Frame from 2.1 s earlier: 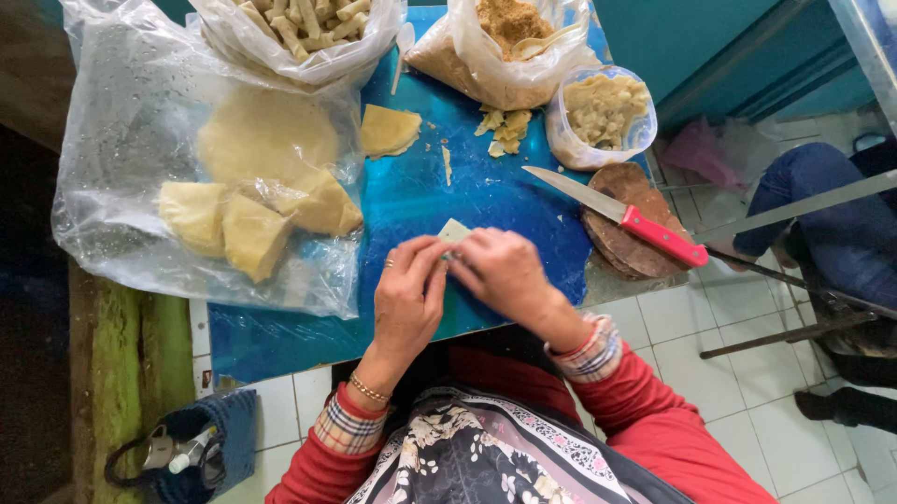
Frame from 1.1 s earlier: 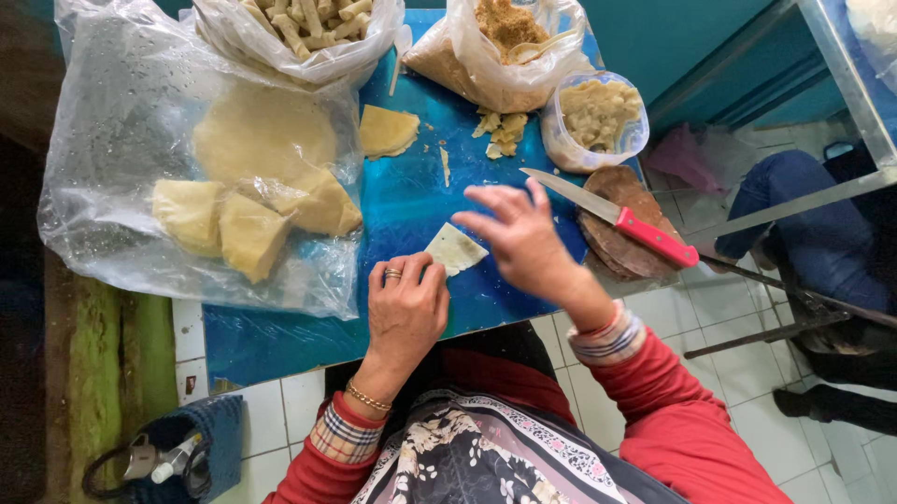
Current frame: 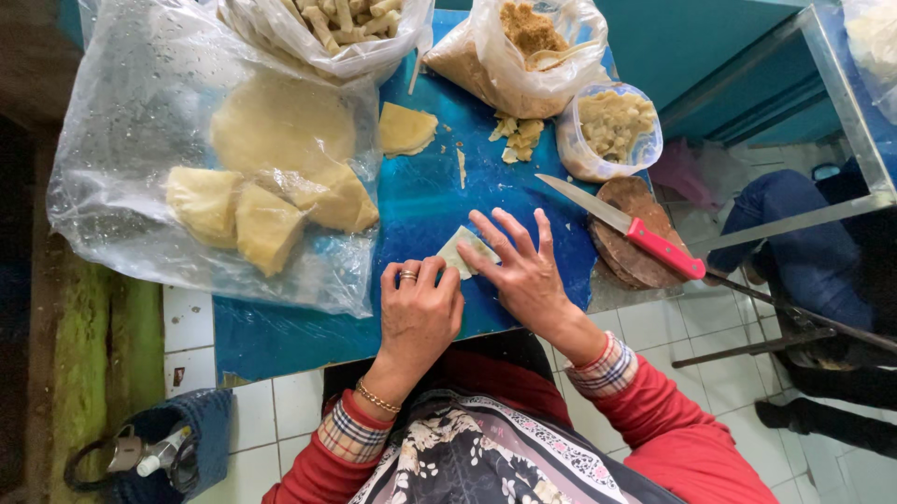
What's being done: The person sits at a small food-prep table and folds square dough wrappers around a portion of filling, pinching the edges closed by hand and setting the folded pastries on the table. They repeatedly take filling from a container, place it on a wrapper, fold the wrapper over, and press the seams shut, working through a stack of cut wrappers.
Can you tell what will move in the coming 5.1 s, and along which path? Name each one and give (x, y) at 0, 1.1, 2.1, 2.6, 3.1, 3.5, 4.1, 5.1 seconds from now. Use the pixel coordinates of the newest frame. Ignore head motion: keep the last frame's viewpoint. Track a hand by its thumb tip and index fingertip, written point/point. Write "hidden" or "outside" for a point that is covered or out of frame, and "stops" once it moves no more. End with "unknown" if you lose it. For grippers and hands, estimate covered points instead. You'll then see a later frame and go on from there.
small plastic spoon: (552, 59) (561, 51) (481, 241) (490, 236) (555, 42) (546, 61) stops
left hand: (456, 284)/(449, 282) (454, 293)/(448, 290) (444, 277)/(458, 249) (443, 281)/(453, 257) (436, 267)/(432, 248) (441, 268)/(429, 253) (431, 258)/(421, 253) (443, 252)/(439, 248)
right hand: (493, 262)/(463, 246) (584, 37)/(585, 46) (491, 236)/(495, 232) (508, 227)/(507, 225) (583, 29)/(590, 28) (498, 230)/(503, 230) (469, 257)/(476, 246) (453, 254)/(460, 248)

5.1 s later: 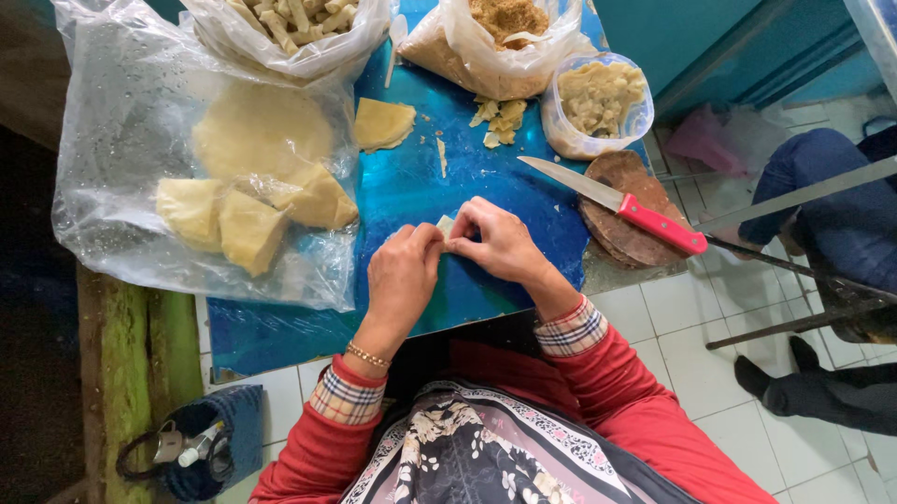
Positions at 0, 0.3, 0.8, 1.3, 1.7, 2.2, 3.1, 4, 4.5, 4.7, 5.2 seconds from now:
thin dough wrapper for a filled roll: (444, 232) (448, 232) (453, 252) (453, 248) (453, 244) (457, 247) outside hidden hidden hidden hidden
small stack of cut dough wrappers: (383, 123) (383, 123) (383, 123) (383, 123) (383, 123) (383, 123) (383, 123) (383, 123) (383, 123) (383, 123) (381, 102)
left hand: (439, 243)/(436, 239) (437, 232)/(430, 230) (451, 260)/(444, 263) (449, 268)/(445, 261) (446, 251)/(441, 248) (448, 248)/(447, 247) (449, 252)/(452, 240) (409, 237)/(399, 227) outside (365, 32)/(363, 12) (398, 191)/(399, 172)
right hand: (450, 244)/(458, 238) (453, 250)/(451, 241) (460, 261)/(468, 255) (456, 259)/(457, 251) (455, 256)/(459, 248) (467, 264)/(460, 239) outside (422, 247)/(416, 219) (430, 277)/(426, 263) (444, 222)/(441, 208) (395, 114)/(391, 108)

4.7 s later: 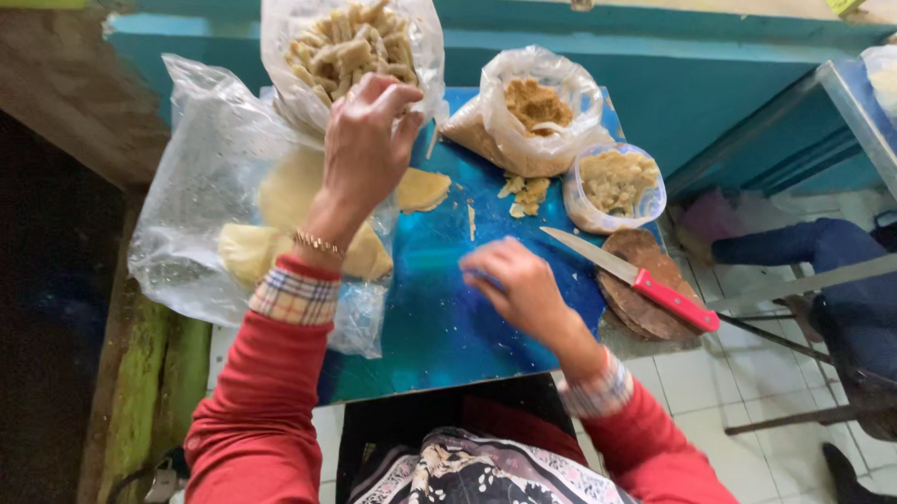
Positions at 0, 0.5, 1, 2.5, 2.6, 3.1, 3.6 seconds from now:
small stack of cut dough wrappers: (422, 189) (418, 169) (465, 275) (438, 304) stops
thin fan-shaped dough wrapper: hidden hidden hidden (487, 276) (487, 276) (479, 282) (513, 292)
left hand: (415, 114)/(415, 100) (426, 248)/(428, 231) (463, 288)/(458, 280) (437, 314)/(432, 304) (436, 310)/(432, 303) (427, 312)/(422, 303) (429, 313)/(424, 302)
right hand: (466, 281)/(464, 268) (428, 179)/(424, 174) (480, 295)/(473, 275) (536, 316)/(527, 300) (523, 303)/(524, 291) (478, 253)/(488, 252) (529, 300)/(530, 295)

